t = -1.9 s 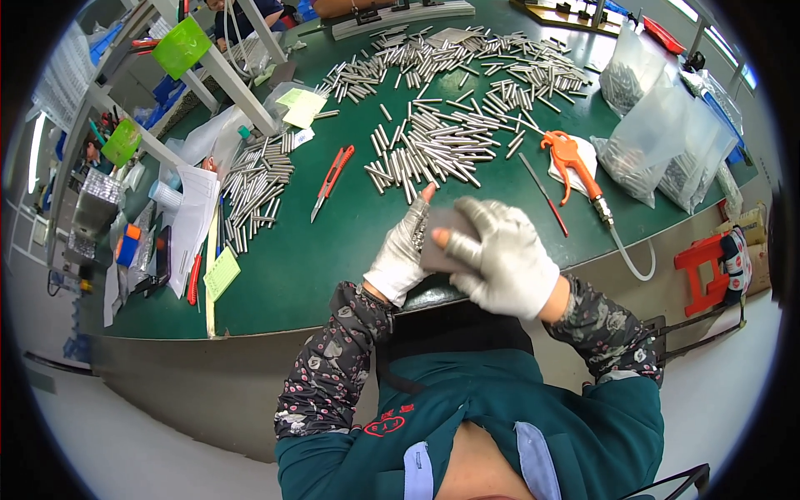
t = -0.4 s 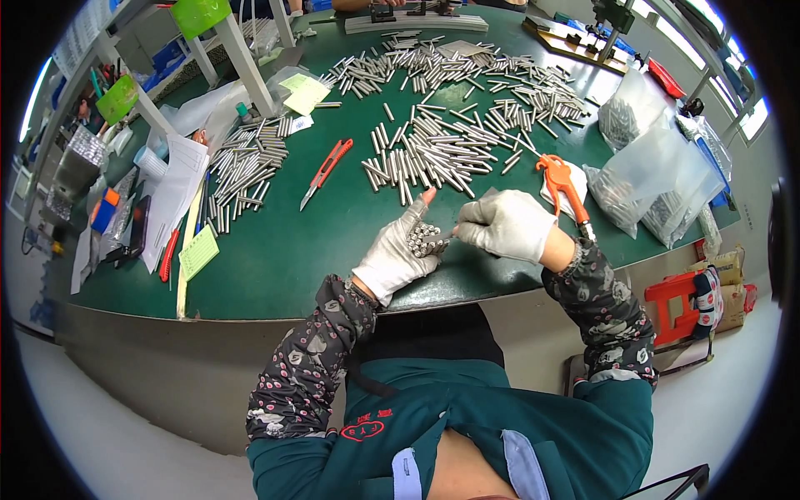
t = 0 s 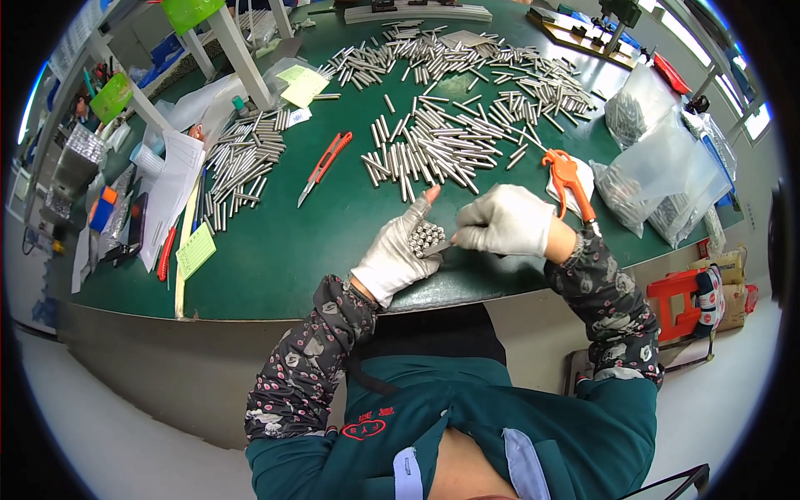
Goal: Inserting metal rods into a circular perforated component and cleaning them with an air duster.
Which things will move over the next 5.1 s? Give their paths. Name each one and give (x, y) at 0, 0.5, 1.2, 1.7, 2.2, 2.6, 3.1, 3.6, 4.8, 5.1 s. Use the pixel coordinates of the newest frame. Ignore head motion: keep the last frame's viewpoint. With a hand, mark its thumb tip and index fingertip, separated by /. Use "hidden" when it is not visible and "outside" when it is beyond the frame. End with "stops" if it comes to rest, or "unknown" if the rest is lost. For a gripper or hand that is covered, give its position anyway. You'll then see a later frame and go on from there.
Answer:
thin metal file with red handle: (448, 244) (460, 223) (443, 248) (456, 236) (467, 217) (443, 246) (447, 220) (447, 209) (439, 231) (436, 241)
right hand: (463, 235)/(466, 229) (467, 221)/(473, 220) (456, 245)/(460, 238) (465, 228)/(468, 225) (473, 220)/(476, 214) (462, 232)/(466, 227) (457, 222)/(462, 214) (450, 215)/(453, 205) (453, 219)/(457, 209) (451, 230)/(454, 216)

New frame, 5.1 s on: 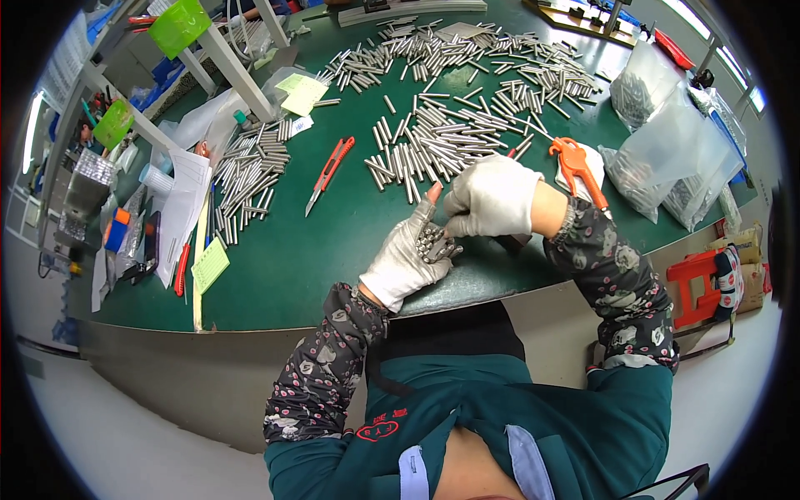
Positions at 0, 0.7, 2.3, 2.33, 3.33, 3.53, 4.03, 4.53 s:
thin metal file with red handle: (442, 241) (443, 236) (441, 213) (451, 201) (438, 233) (455, 182) hidden hidden
left hand: (448, 262)/(435, 183) (449, 264)/(438, 186) (445, 268)/(428, 184) (447, 268)/(431, 184) (450, 267)/(426, 181) (445, 265)/(431, 182) (456, 269)/(423, 183) (435, 285)/(418, 213)
right hand: (458, 229)/(461, 213) (455, 223)/(456, 208) (451, 212)/(456, 200) (455, 205)/(460, 193) (450, 223)/(458, 209) (458, 186)/(463, 192) (435, 268)/(432, 223) (422, 272)/(416, 236)

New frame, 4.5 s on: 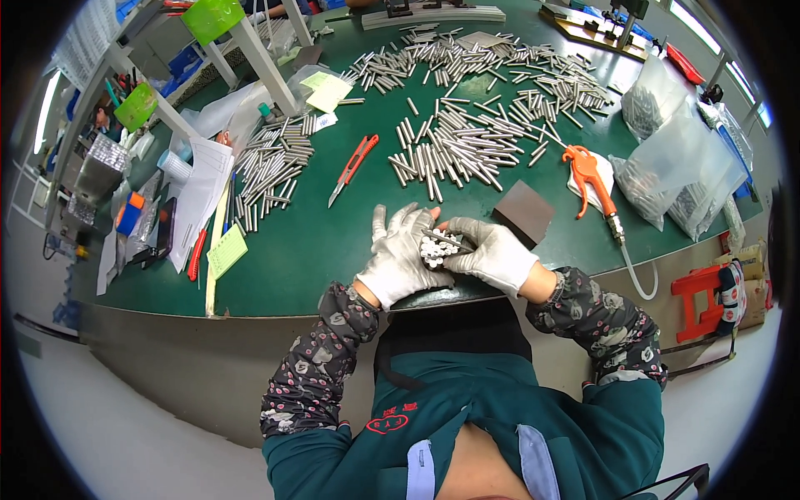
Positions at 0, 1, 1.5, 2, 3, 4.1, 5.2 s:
bundle of metal rods: (439, 246) (447, 230) (422, 221) (422, 220) (443, 232) stops
thin metal file with red handle: hidden (478, 218) (447, 265) (449, 257) (477, 212) (455, 214) (453, 221)
left hand: (450, 282)/(437, 211) (472, 255)/(460, 210) (454, 242)/(458, 212) (455, 244)/(459, 210) (456, 248)/(452, 209) (458, 257)/(457, 204) (449, 260)/(448, 215)
right hand: (441, 266)/(435, 232) (462, 260)/(457, 215) (459, 259)/(430, 198) (450, 249)/(422, 200) (485, 205)/(501, 205) (464, 198)/(472, 191) (468, 203)/(473, 197)

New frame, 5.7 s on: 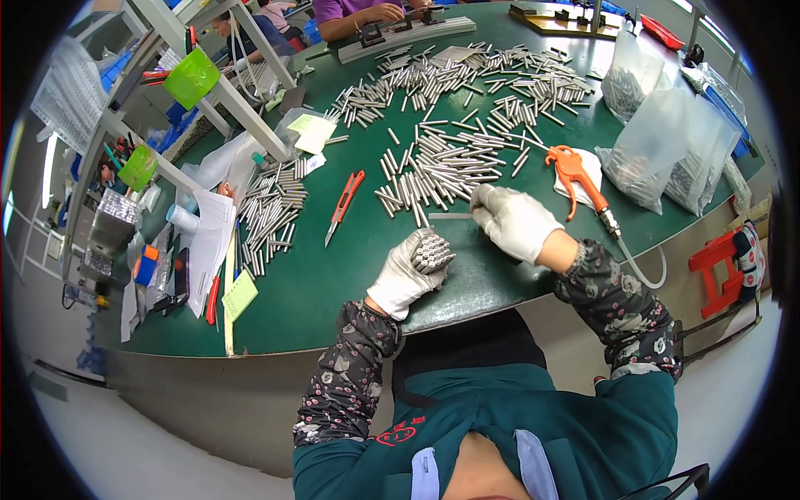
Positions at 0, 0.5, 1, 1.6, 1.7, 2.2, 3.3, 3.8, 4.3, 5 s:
thin metal file with red handle: (465, 216) (447, 230) (441, 234) (444, 230) (444, 232) (429, 212) (433, 237) (433, 220) (448, 234) (412, 228)
right hand: (475, 217)/(479, 209) (489, 255)/(456, 227) (484, 263)/(447, 236) (479, 255)/(450, 231) (486, 260)/(452, 234) (463, 240)/(440, 218) (472, 263)/(441, 239) (467, 247)/(444, 224) (482, 256)/(459, 235) (449, 252)/(423, 230)

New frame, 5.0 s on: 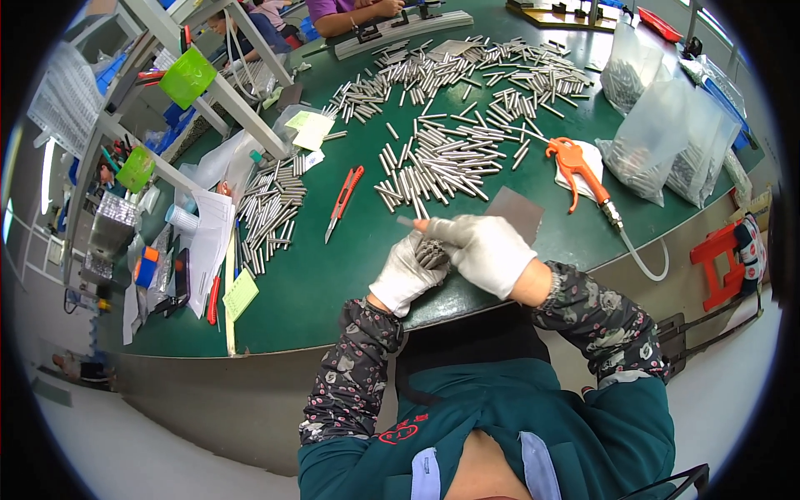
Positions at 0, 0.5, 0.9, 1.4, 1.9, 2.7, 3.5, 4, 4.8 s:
thin metal file with red handle: (412, 224) (414, 236) (433, 242) (442, 232) (417, 235) (427, 212) (448, 252) (450, 249) (442, 243)
right hand: (450, 247)/(424, 225) (454, 257)/(425, 240) (472, 264)/(442, 245) (475, 253)/(451, 235) (459, 254)/(429, 237) (466, 235)/(440, 215) (455, 257)/(453, 247) (459, 251)/(461, 244) (456, 237)/(462, 227)

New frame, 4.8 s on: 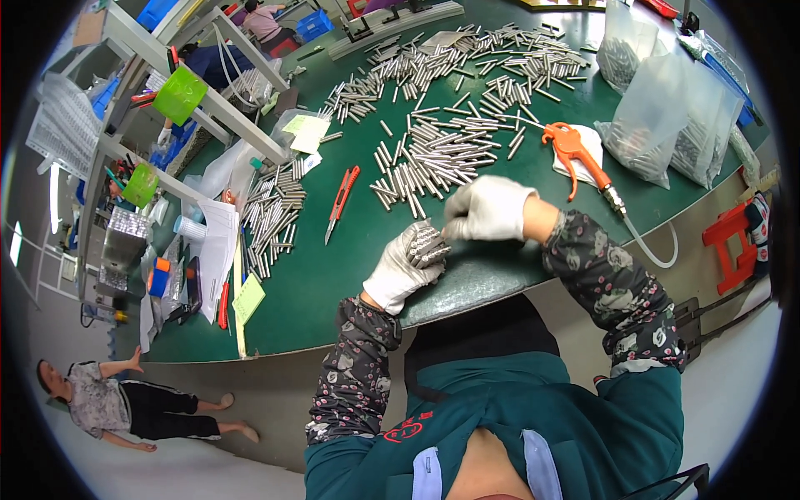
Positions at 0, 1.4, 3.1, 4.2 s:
thin metal file with red handle: (440, 237) (442, 211) (436, 247) (440, 232)
right hand: (453, 231)/(460, 221) (454, 216)/(465, 202) (453, 234)/(473, 215) (452, 217)/(470, 201)

